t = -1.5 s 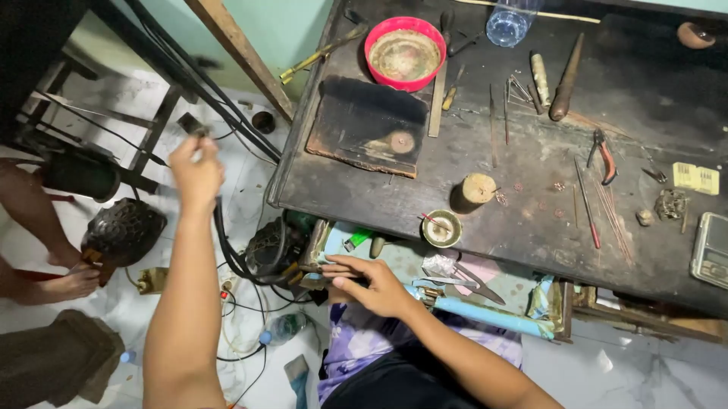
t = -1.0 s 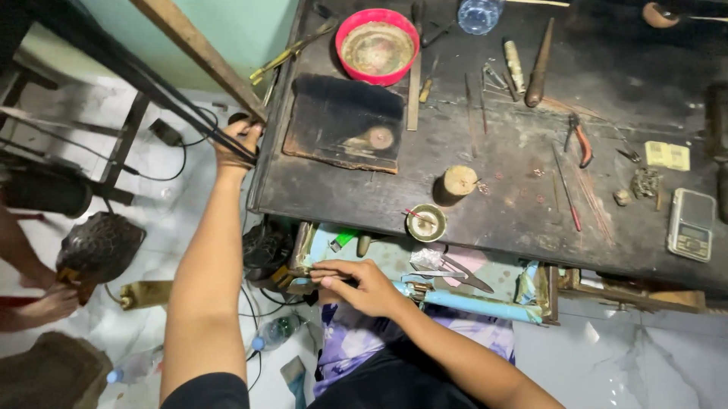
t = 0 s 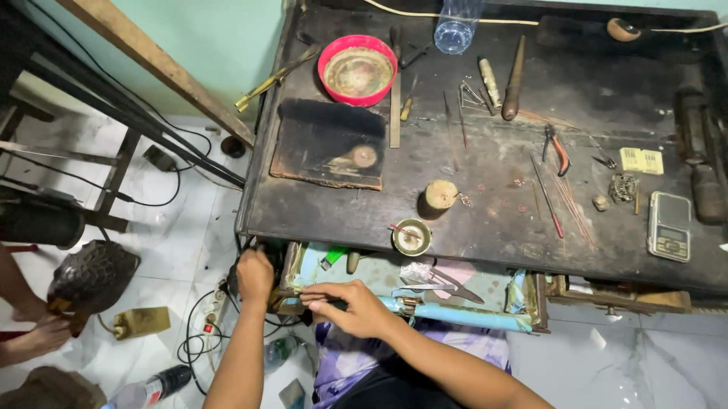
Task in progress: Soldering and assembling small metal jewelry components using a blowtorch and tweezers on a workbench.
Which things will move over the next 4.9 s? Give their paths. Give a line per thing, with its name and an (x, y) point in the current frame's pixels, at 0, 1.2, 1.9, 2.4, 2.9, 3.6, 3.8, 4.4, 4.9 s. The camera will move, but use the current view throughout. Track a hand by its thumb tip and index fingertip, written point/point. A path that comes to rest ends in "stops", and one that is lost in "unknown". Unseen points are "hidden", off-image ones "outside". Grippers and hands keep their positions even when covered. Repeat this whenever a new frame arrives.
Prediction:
clear plastic bottle with green liquid: (281, 350) (281, 350) (281, 350) (281, 350) (269, 362) (267, 360) (265, 351) (240, 392) (222, 340)
blue bottle cap: hidden hidden hidden hidden (246, 353) (276, 301) (269, 306) (277, 319) (318, 298)
left hand: (257, 252)/(258, 259) (263, 253)/(271, 266) (292, 225)/(295, 203) (277, 359)/(254, 341) (261, 352)/(253, 345) (310, 376)/(244, 303) (291, 353)/(250, 311) (277, 382)/(259, 321) (257, 325)/(229, 289)
right hand: (310, 306)/(300, 291) (310, 305)/(301, 294) (311, 304)/(299, 294) (308, 306)/(297, 293) (308, 320)/(300, 298) (275, 369)/(277, 288) (269, 352)/(257, 294) (279, 317)/(265, 324) (317, 310)/(309, 293)

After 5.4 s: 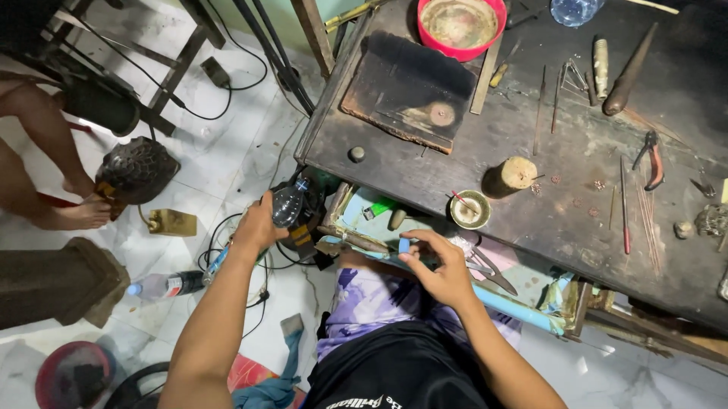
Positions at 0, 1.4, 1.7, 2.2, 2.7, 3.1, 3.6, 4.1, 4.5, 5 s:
clear plastic bottle with green liquid: (253, 231) (245, 224) stops

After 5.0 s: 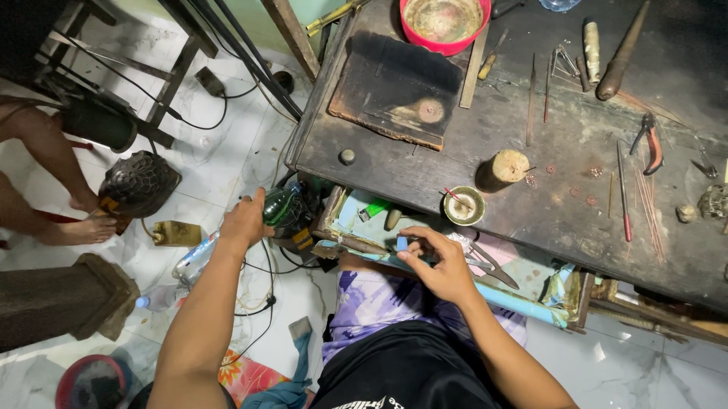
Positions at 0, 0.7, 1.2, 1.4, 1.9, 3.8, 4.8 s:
clear plastic bottle with green liquid: (237, 233) (236, 233) (259, 233) (274, 232) (300, 281) (275, 297) (289, 296)
blue bottle cap: (402, 243) (402, 244) (401, 244) (395, 238) (345, 233) (246, 306) hidden
left hand: (274, 233)/(261, 197) (273, 234)/(262, 197) (288, 235)/(266, 202) (296, 235)/(263, 203) (324, 310)/(322, 239) (273, 307)/(264, 291) (331, 158)/(334, 148)
right hand: (400, 253)/(402, 233) (401, 253)/(403, 233) (398, 249)/(399, 231) (393, 244)/(392, 226) (351, 234)/(337, 224) (443, 260)/(453, 271) (436, 256)/(445, 262)

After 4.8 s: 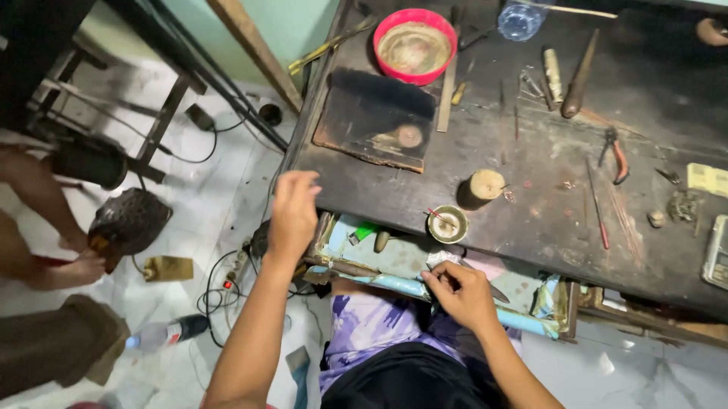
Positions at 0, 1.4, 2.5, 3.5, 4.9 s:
metal blowtorch with hose: hidden hidden hidden (215, 229) (452, 223)
left hand: (317, 187)/(319, 177) (295, 209)/(287, 216) (275, 153)/(274, 153) (260, 255)/(263, 255) (370, 247)/(383, 232)
right hand: (425, 276)/(435, 281) (429, 272)/(438, 281) (395, 295)/(399, 292) (346, 324)/(340, 280) (433, 281)/(423, 269)

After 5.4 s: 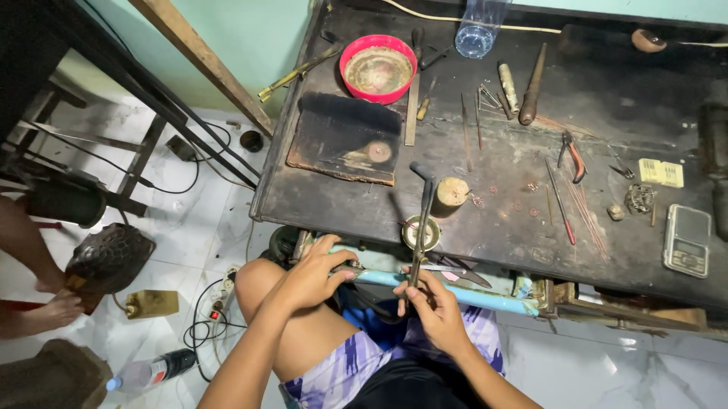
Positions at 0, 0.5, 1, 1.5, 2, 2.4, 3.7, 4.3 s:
metal blowtorch with hose: (421, 233) (414, 237) (408, 240) (405, 241) (395, 228) (374, 220) (354, 194) (357, 191)
green lighter: hidden (360, 222) (390, 209) (390, 207) (332, 247) stops
left hand: (352, 273)/(356, 264) (357, 202)/(370, 213) (387, 188)/(396, 210) (387, 184)/(403, 204) (356, 264)/(347, 248) (364, 253)/(362, 230) (340, 240)/(343, 212) (343, 237)/(346, 210)
right hand: (410, 289)/(402, 271) (406, 297)/(421, 259) (401, 297)/(417, 255) (395, 294)/(413, 250) (386, 284)/(402, 237) (372, 295)/(387, 239) (411, 284)/(415, 281) (420, 273)/(422, 273)

